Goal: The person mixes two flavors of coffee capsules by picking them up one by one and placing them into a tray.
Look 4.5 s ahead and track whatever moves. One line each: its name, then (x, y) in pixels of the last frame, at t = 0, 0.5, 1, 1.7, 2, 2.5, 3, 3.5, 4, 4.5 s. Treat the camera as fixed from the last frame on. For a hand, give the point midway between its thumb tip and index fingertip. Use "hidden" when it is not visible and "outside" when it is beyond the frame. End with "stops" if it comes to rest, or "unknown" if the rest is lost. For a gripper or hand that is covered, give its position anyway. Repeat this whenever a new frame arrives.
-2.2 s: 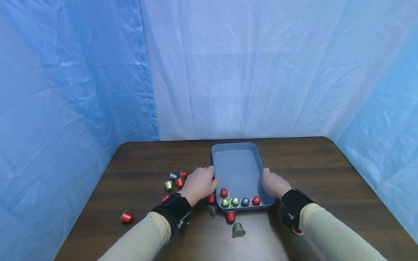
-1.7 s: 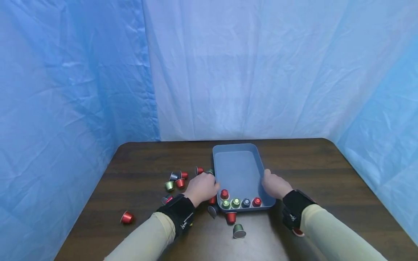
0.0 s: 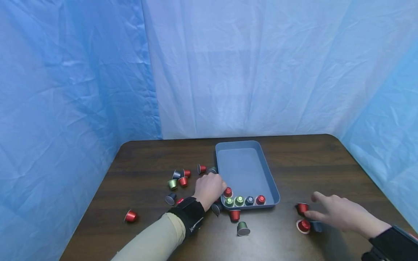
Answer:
dark blue coffee capsule: (317, 227) (317, 227) (317, 228) (318, 214) (317, 207) (311, 196) (306, 190) (297, 187) (285, 183) (271, 182)
right hand: (304, 209) (307, 217) (307, 217) (309, 213) (311, 208) (304, 199) (300, 190) (290, 188) (278, 186) (266, 185)

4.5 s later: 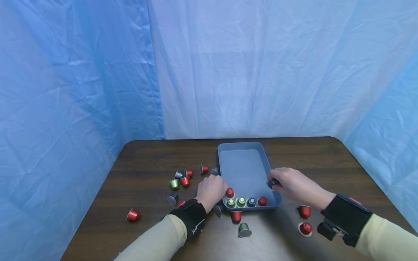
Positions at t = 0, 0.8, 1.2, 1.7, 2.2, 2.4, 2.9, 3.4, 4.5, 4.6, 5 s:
dark blue coffee capsule: (273, 183) (249, 184) (241, 188) stops
right hand: (268, 187) (244, 187) (236, 190) (234, 192) (234, 193) (234, 192) (235, 187) (246, 187) (277, 191) (281, 193) (294, 202)

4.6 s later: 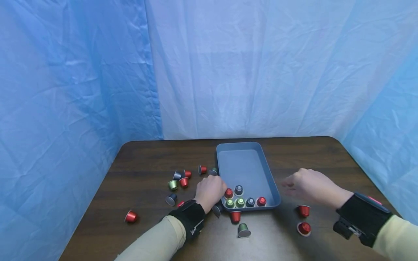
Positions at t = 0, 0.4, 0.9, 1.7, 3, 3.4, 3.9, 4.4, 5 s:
red coffee capsule: (304, 211) (304, 211) (304, 211) (304, 212) (297, 200) (298, 197) (294, 191) (287, 187) (272, 186)
right hand: (280, 193) (293, 202) (297, 212) (299, 213) (294, 205) (293, 201) (289, 196) (283, 192) (269, 191)

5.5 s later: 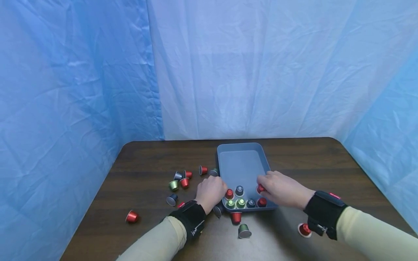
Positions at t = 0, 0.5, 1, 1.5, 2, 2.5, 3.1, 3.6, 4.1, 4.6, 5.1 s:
red coffee capsule: (261, 188) (252, 191) stops
right hand: (258, 193) (249, 194) (247, 195) (248, 193) (255, 189) (269, 192) (283, 205) (289, 220) (292, 227) (294, 231) (295, 231)

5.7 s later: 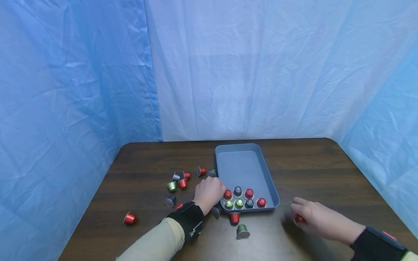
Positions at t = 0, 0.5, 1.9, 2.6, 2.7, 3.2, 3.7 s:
red coffee capsule: (300, 218) (294, 205) (259, 188) (259, 191) stops
right hand: (290, 224) (285, 211) (253, 193) (252, 194) (253, 194) (253, 190) (249, 197)

